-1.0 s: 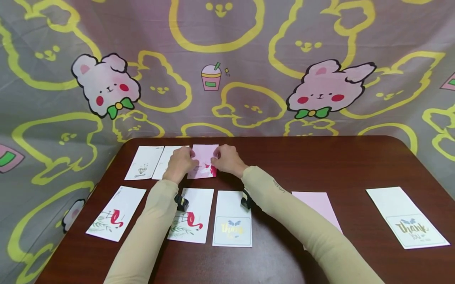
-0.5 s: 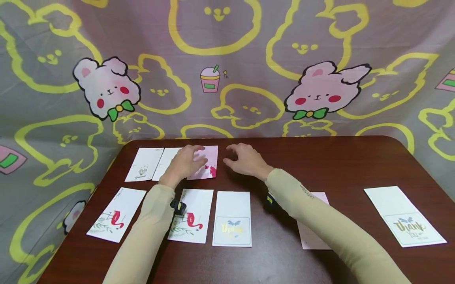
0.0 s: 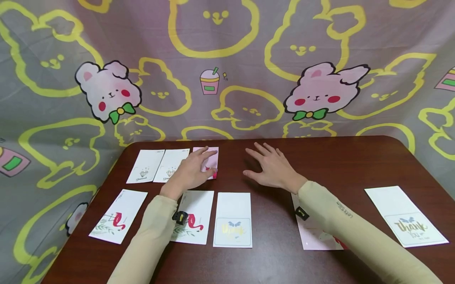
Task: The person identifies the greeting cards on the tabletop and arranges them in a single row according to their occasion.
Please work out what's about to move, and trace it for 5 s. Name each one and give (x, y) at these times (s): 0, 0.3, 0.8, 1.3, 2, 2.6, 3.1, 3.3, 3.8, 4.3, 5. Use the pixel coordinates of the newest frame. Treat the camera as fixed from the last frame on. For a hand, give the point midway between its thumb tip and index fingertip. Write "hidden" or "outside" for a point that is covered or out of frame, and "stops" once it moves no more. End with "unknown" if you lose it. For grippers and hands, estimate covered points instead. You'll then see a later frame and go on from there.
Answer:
pink unicorn greeting card: (316, 222) (316, 222) (316, 222) (316, 222) (318, 220) (318, 218) (319, 218) (319, 218) (319, 216) (311, 203) (294, 190)
left hand: (216, 161) (228, 167) (254, 183) (274, 194) (295, 202) (297, 200) (307, 199) (307, 197) (305, 196) (297, 184) (278, 172)
right hand: (245, 161) (255, 168) (278, 180) (297, 190) (317, 207) (319, 209) (319, 208) (318, 208) (319, 206) (320, 194) (308, 178)

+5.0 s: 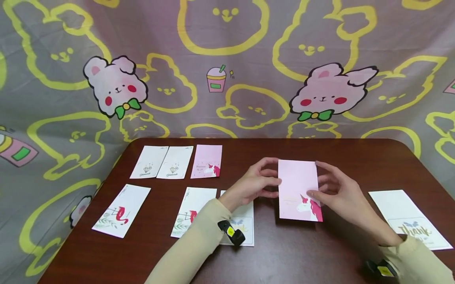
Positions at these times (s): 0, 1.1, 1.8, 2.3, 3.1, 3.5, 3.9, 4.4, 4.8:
pink unicorn greeting card: (299, 190) (271, 176) (257, 172) (248, 167) (241, 161) (235, 161) stops
left hand: (282, 171) (255, 160) (231, 156) (218, 155) (221, 160) stops
right hand: (312, 179) (285, 166) (270, 161) (260, 157) (249, 153) (244, 154) stops

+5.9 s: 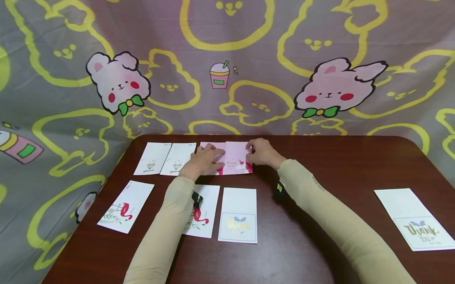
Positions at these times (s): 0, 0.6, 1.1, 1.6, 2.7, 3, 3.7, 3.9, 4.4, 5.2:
white flamingo greeting card: (202, 211) (202, 211) (202, 211) (202, 212) (202, 210) (201, 208) (204, 183) (209, 179) (222, 174) (244, 167)
left hand: (224, 158) (214, 163) (198, 190) (200, 198) (194, 196) (194, 192) (189, 170) (193, 168) (207, 162) (229, 158)
right hand: (247, 153) (248, 153) (235, 174) (217, 195) (218, 198) (218, 197) (219, 171) (223, 168) (236, 164) (257, 159)

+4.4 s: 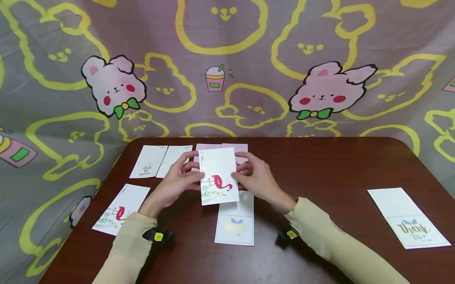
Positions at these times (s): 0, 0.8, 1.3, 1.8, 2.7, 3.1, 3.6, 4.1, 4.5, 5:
white flamingo greeting card: (218, 176) (240, 169) (255, 164) (264, 160) (270, 157) stops
left hand: (202, 164) (225, 160) (241, 155) (252, 151) (259, 159) (260, 160) (260, 164) (260, 162) (255, 157) (236, 161)
right hand: (232, 166) (253, 161) (268, 156) (278, 152) (280, 149) (280, 152) (278, 157) stops

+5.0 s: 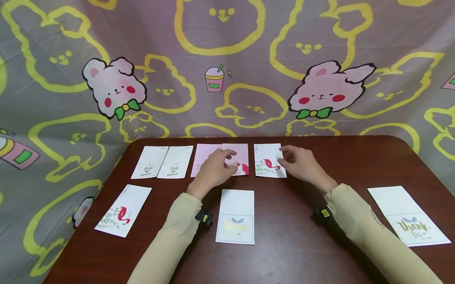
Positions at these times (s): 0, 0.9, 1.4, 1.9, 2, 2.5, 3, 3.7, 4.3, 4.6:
white flamingo greeting card: (124, 210) (124, 210) (124, 210) (126, 212) (126, 211) (141, 203) (153, 196) (184, 189) (216, 187) (228, 182)
left hand: (237, 161) (203, 174) (167, 176) (135, 194) (134, 196) (146, 185) (159, 183) (184, 173) (206, 169) (216, 167)
right hand: (279, 156) (238, 180) (224, 186) (205, 195) (202, 197) (201, 198) (202, 195) (213, 181) (232, 170) (243, 165)

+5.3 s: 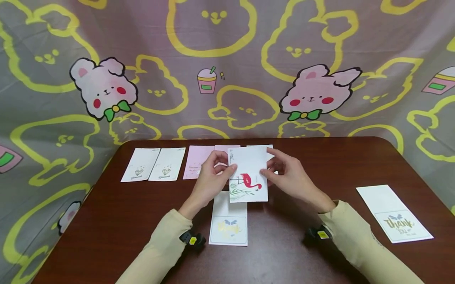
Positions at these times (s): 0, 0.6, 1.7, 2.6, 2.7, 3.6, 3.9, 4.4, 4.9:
white flamingo greeting card: (248, 174) (271, 166) (290, 159) stops
left hand: (233, 163) (255, 156) (273, 152) (277, 165) (277, 166) (276, 168) (276, 166) stops
right hand: (262, 162) (285, 153) (302, 147) (301, 148) (300, 148) (298, 154) stops

